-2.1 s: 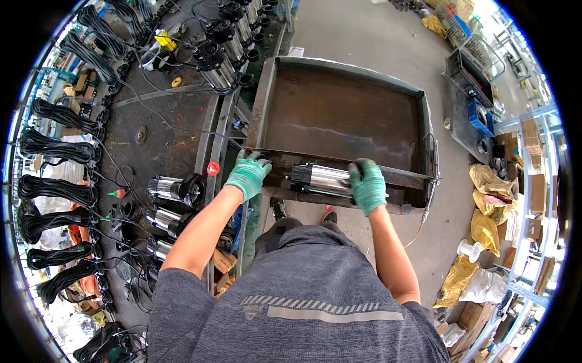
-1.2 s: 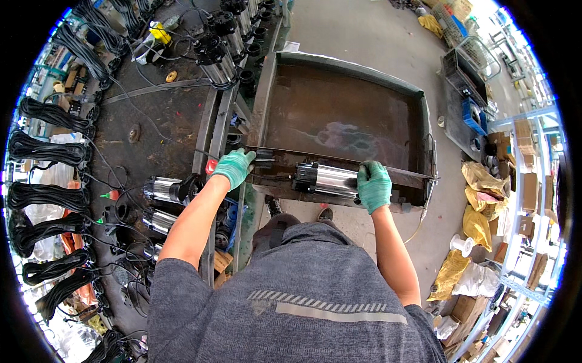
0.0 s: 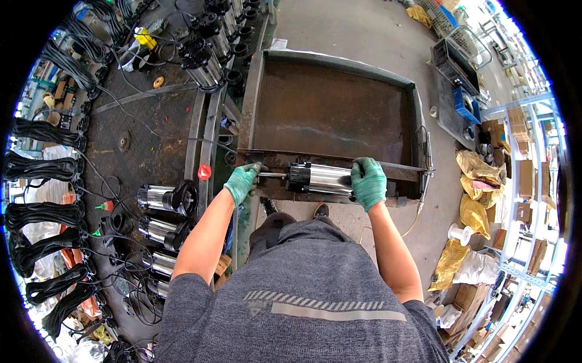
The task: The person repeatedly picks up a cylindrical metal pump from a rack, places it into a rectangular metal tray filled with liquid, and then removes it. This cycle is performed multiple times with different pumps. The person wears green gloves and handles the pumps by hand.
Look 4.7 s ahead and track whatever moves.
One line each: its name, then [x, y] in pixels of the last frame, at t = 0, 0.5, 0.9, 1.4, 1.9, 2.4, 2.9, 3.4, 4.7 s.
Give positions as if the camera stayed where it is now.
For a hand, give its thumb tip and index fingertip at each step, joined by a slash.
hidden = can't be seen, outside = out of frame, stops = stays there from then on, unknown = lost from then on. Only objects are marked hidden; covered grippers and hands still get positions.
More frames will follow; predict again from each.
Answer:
left hand: [259, 163]/[265, 171] [258, 186]/[259, 177] [258, 183]/[263, 172] [262, 182]/[262, 172] [266, 180]/[268, 166] [261, 184]/[262, 176] [261, 170]/[259, 180] [265, 170]/[252, 173] [255, 182]/[257, 170]

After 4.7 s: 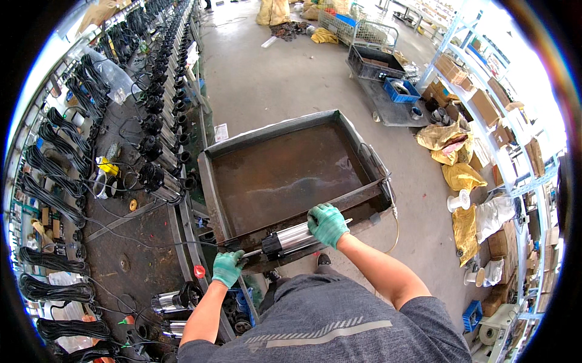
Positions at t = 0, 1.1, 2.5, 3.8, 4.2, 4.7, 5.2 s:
metal air gun with yellow hose: [390, 191] [390, 191] [388, 192] [236, 285] [231, 273] [229, 264] [230, 262]
left hand: [244, 264]/[241, 254] [245, 264]/[243, 264] [225, 275]/[210, 264] [212, 261]/[223, 265] [226, 253]/[233, 258] stops
right hand: [312, 217]/[314, 217] [311, 218]/[313, 217] [385, 201]/[391, 198] [309, 226]/[308, 219] stops

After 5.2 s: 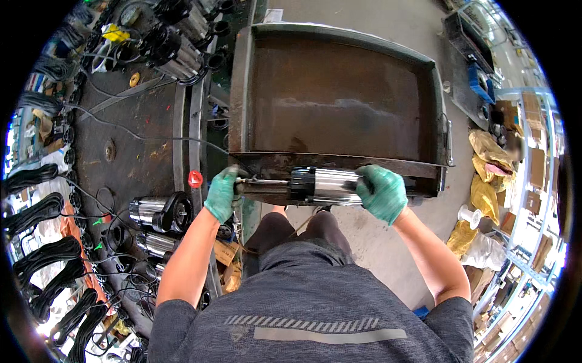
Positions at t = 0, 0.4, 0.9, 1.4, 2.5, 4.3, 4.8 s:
steel cylindrical pump with black ends: [334, 186] [343, 186] [343, 186] [343, 186] [350, 115] hidden hidden
thin metal tube fitting: [268, 182] [268, 182] [268, 182] [268, 182] [301, 111] hidden hidden
metal air gun with yellow hose: [238, 186] [349, 197] [436, 184] [445, 179] stops
left hand: [236, 167]/[243, 175] [313, 147]/[332, 150] [286, 189]/[289, 184] [198, 169]/[195, 155] [266, 140]/[267, 135] [267, 115]/[258, 112] [268, 114]/[260, 108]
right hand: [361, 181]/[361, 173] [356, 226]/[367, 198] [432, 205]/[435, 204] [412, 195]/[419, 182] [379, 113]/[382, 108] [426, 110]/[426, 99] unknown

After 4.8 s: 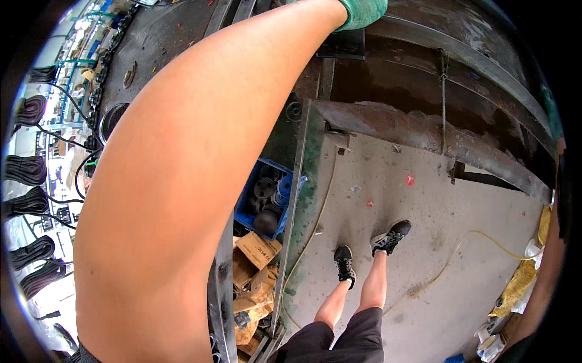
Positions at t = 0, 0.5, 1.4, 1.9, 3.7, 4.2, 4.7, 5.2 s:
steel cylindrical pump with black ends: hidden hidden [455, 58] [455, 58] [455, 58] [455, 58] [460, 59] [464, 72]
left hand: outside outside [350, 18]/[339, 23] [346, 22]/[337, 28] [341, 25]/[332, 30] [338, 22]/[331, 18] [470, 66]/[463, 63] [471, 62]/[465, 60]

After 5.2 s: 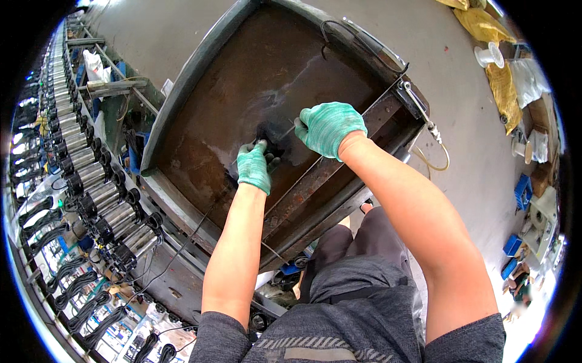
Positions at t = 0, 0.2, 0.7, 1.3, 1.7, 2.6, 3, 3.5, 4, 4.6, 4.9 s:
steel cylindrical pump with black ends: [268, 145] [268, 151] [263, 160] [264, 163] [263, 162] [236, 244] [290, 241] [294, 234] [294, 229] [296, 227] [297, 225]
thin metal tube fitting: hidden hidden hidden hidden hidden [197, 275] [255, 279] [247, 278] [265, 243] stops
left hand: [262, 141]/[259, 143] [257, 153]/[253, 155] [250, 170]/[245, 172] [255, 172]/[249, 174] [255, 171]/[249, 176] [259, 256]/[249, 268] [330, 239]/[315, 245] [272, 266]/[254, 262] [252, 261]/[252, 253] [263, 270]/[252, 258] [248, 253]/[258, 251]
right hand: [300, 123]/[312, 125] [300, 123]/[312, 126] [300, 124]/[311, 124] [300, 123]/[311, 125] [303, 124]/[312, 122] [290, 188]/[293, 182] [333, 177]/[336, 180] [333, 172]/[334, 163] [304, 216]/[297, 206] [300, 209]/[301, 202] [300, 208]/[300, 201]

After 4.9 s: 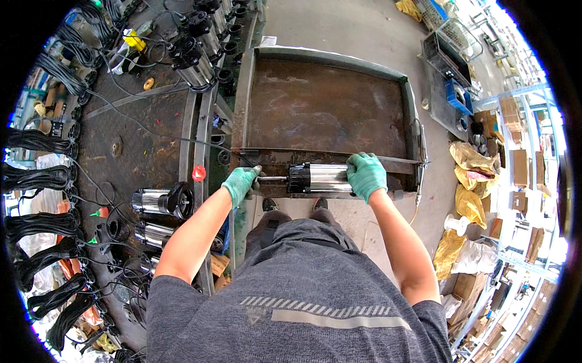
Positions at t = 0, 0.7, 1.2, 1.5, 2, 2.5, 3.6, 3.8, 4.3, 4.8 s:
thin metal tube fitting: [271, 179] [271, 178] [272, 179] [269, 180] [252, 167] [245, 158] stops
left hand: [261, 168]/[262, 177] [261, 181]/[260, 171] [260, 180]/[261, 172] [258, 170]/[259, 175] [238, 163]/[237, 165] [228, 159]/[219, 151] [290, 190]/[290, 164] [289, 190]/[290, 165] [291, 189]/[289, 164] [262, 199]/[250, 182]
right hand: [351, 165]/[352, 163] [351, 166]/[351, 164] [351, 166]/[352, 164] [350, 166]/[351, 164] [350, 167]/[351, 165] [349, 166]/[350, 164] [364, 166]/[360, 179] [364, 172]/[358, 173] [369, 187]/[368, 183] [367, 176]/[365, 182]

